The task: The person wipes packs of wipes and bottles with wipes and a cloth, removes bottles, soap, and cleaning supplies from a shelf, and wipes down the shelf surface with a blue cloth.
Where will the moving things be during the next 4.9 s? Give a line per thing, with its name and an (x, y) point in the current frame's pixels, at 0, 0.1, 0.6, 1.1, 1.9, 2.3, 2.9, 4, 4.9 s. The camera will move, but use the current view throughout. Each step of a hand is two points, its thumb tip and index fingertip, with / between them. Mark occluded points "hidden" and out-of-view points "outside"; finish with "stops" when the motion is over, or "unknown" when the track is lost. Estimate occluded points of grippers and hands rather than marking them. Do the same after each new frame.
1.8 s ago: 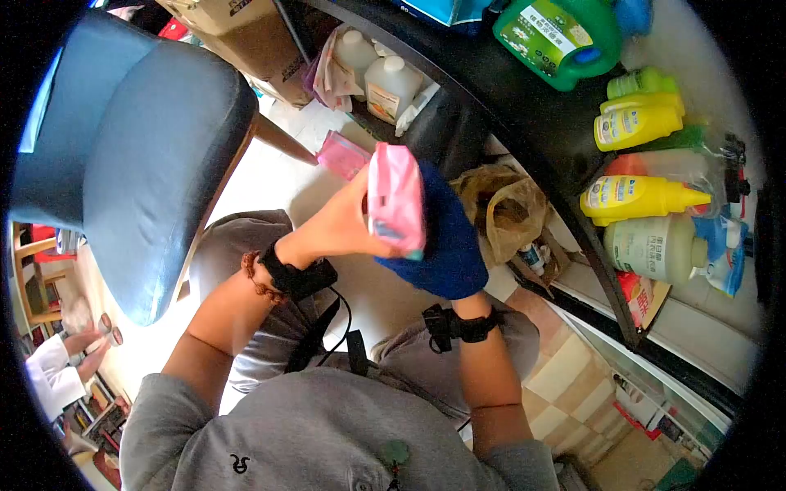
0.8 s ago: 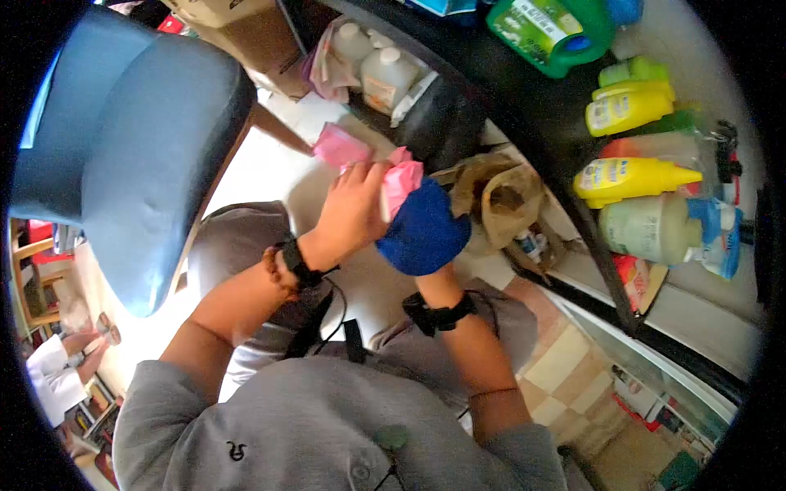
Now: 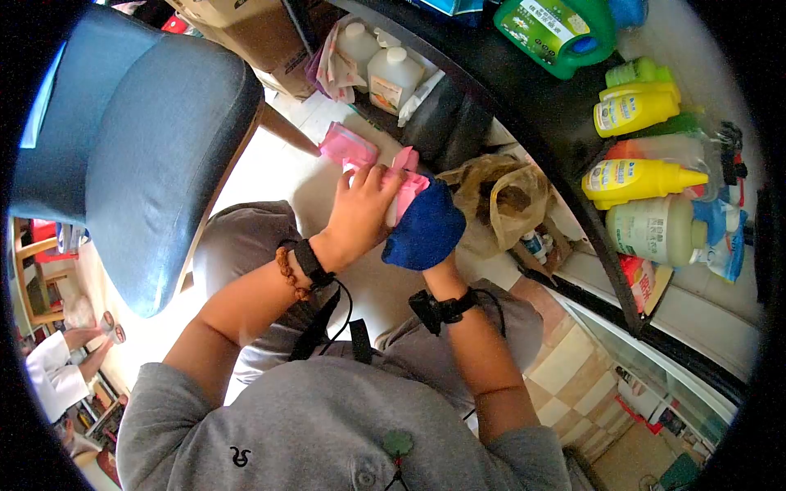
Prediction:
pink pack of wet wipes: (408, 198) (405, 198) (404, 208) (406, 192) (411, 195) (418, 197) (416, 191) (418, 192) (412, 216)
dark blue cleaning cloth: (427, 227) (427, 224) (458, 215) (475, 204) (471, 211) (488, 203) (487, 203) (474, 207) (441, 217)
left hand: (388, 217)/(403, 173) (390, 217)/(403, 174) (379, 231)/(402, 173) (400, 225)/(397, 177) (414, 227)/(406, 181) (417, 228)/(414, 184) (416, 223)/(410, 177) (415, 223)/(408, 177) (408, 245)/(414, 200)
right hand: (404, 208)/(411, 190) (403, 210)/(412, 190) (418, 211)/(434, 193) (441, 190)/(453, 168) (432, 211)/(444, 181) (458, 185)/(468, 166) (445, 210)/(468, 161) (455, 182)/(460, 164) (411, 195)/(431, 173)

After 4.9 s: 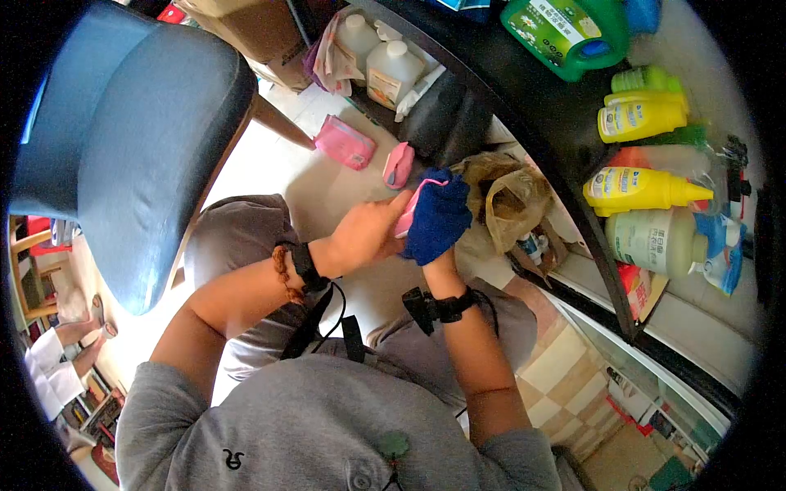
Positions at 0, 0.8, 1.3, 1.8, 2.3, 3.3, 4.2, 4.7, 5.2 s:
pink pack of wet wipes: (408, 216) (399, 169) (370, 159) (413, 189) (413, 199) (396, 215) (385, 168) (369, 179) (347, 157)
dark blue cleaning cloth: (437, 217) (427, 221) (412, 226) (457, 207) (443, 221) (447, 208) (446, 218) (409, 217) (421, 222)
left hand: (403, 245)/(410, 199) (411, 196)/(394, 149) (388, 164)/(383, 148) (404, 178)/(427, 177) (416, 198)/(414, 177) (407, 208)/(406, 166) (379, 141)/(396, 157) (383, 164)/(393, 170) (346, 139)/(361, 143)
right hand: (408, 193)/(429, 171) (415, 193)/(426, 162) (393, 200)/(404, 174) (436, 180)/(455, 143) (397, 215)/(431, 169) (404, 194)/(424, 155) (402, 193)/(409, 159) (386, 198)/(391, 171) (399, 211)/(407, 198)

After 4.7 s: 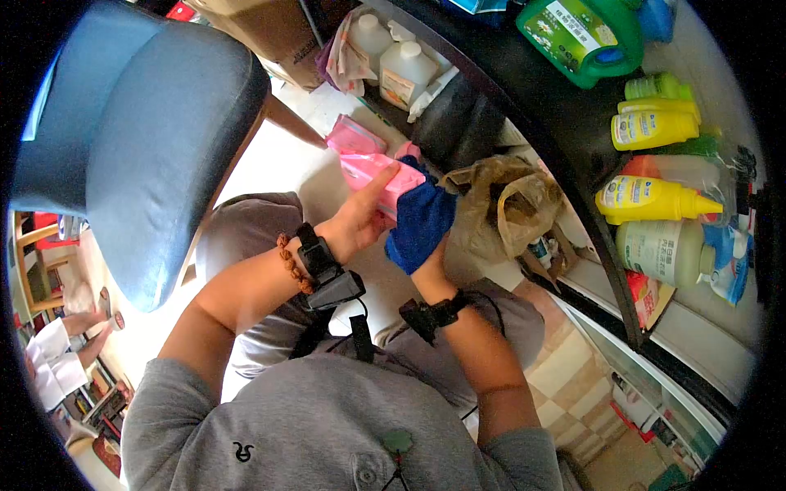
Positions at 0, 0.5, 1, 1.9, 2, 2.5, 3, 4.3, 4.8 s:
pink pack of wet wipes: (382, 180) (360, 158) (375, 142) (397, 147) (396, 143) (399, 154) (397, 156) outside outside
dark blue cleaning cloth: (421, 220) (433, 225) (423, 220) (439, 216) (442, 214) (463, 214) (439, 236) (444, 141) outside
left hand: (396, 166)/(406, 173) (359, 141)/(374, 145) (409, 173)/(342, 130) (395, 152)/(412, 133) (385, 145)/(407, 128) (394, 134)/(397, 126) (396, 181)/(389, 113) unknown
right hand: (399, 201)/(404, 174) (412, 214)/(420, 200) (397, 192)/(404, 174) (403, 198)/(415, 175) (405, 206)/(418, 180) (452, 185)/(445, 179) (425, 215)/(443, 180) unknown

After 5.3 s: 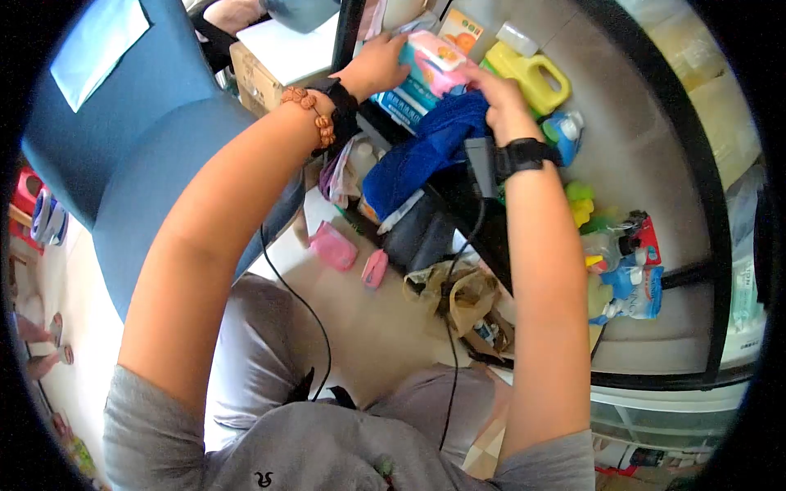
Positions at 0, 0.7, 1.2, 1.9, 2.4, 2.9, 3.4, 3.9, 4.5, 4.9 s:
pink pack of wet wipes: hidden (382, 264) (382, 264) (382, 264) (382, 264) (382, 264) (382, 264) (382, 264) (394, 269) (427, 276)
dark blue cleaning cloth: (424, 153) (417, 303) (382, 329) (410, 314) (400, 279) (406, 309) (394, 304) (440, 301) (425, 305) (410, 305)
left hand: (406, 65)/(406, 34) (415, 285)/(410, 280) (441, 368)/(462, 359) (398, 283)/(412, 271) (394, 258)/(394, 264) (417, 300)/(403, 294) (389, 244)/(375, 245) (351, 242)/(339, 236) (375, 266)/(374, 265) (403, 298)/(405, 282)
right hand: (459, 67)/(462, 69) (439, 281)/(440, 278) (367, 306)/(349, 304) (418, 320)/(402, 298) (427, 284)/(408, 279) (382, 294)/(373, 288) (420, 343)/(406, 327) (428, 298)/(423, 280) (405, 281)/(413, 268) (405, 283)/(405, 268)

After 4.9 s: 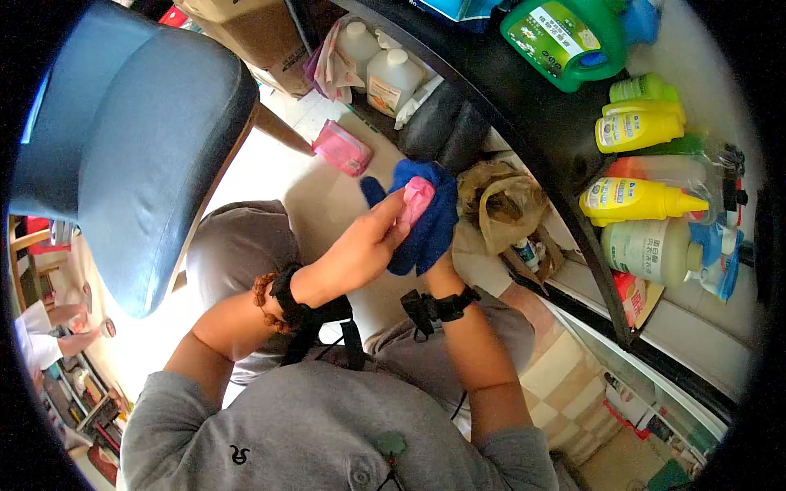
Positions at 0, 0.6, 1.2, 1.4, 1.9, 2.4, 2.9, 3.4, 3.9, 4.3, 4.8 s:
pink pack of wet wipes: (415, 201) (414, 224) (385, 220) (402, 221) (402, 225) (398, 204) (377, 196) (418, 194) (431, 200) (427, 210) (415, 191)
dark blue cleaning cloth: (427, 223) (451, 217) (412, 217) (409, 212) (417, 221) (415, 214) (433, 201) (449, 205) (449, 235) (447, 232) (459, 219)
left hand: (406, 222)/(410, 197) (386, 207)/(394, 212) (392, 213)/(394, 193) (392, 217)/(396, 186) (404, 242)/(409, 211) (395, 206)/(400, 181) (383, 189)/(401, 197) (396, 192)/(406, 187) (394, 212)/(398, 173) (392, 219)/(402, 180) (375, 151)/(426, 174)
right hand: (418, 195)/(420, 173) (411, 213)/(423, 183) (409, 207)/(411, 184) (417, 203)/(419, 182) (408, 224)/(402, 205) (433, 191)/(433, 166) (370, 235)/(387, 192) (457, 177)/(460, 162) (475, 170)/(455, 168) (483, 173)/(453, 168) (413, 231)/(420, 237)

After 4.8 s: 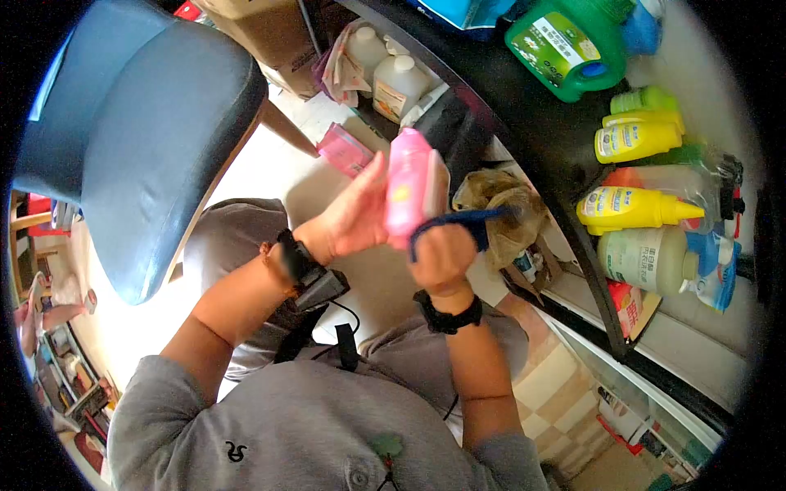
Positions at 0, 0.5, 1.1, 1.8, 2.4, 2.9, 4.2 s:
pink pack of wet wipes: (413, 187) (395, 181) (393, 259) (388, 197) (381, 186) (381, 234) (583, 56)
dark blue cleaning cloth: (457, 223) (384, 223) (433, 249) (436, 173) (384, 230) (447, 261) (512, 277)
left hand: (378, 152)/(427, 178) (378, 158)/(425, 181) (407, 242)/(423, 240) (361, 162)/(406, 175) (351, 156)/(400, 169) (376, 188)/(405, 216) outside
right hand: (411, 233)/(418, 239) (373, 264)/(374, 229) (443, 198)/(436, 195) (430, 204)/(434, 178) (374, 258)/(366, 242) (461, 202)/(470, 170) (689, 181)/(646, 115)

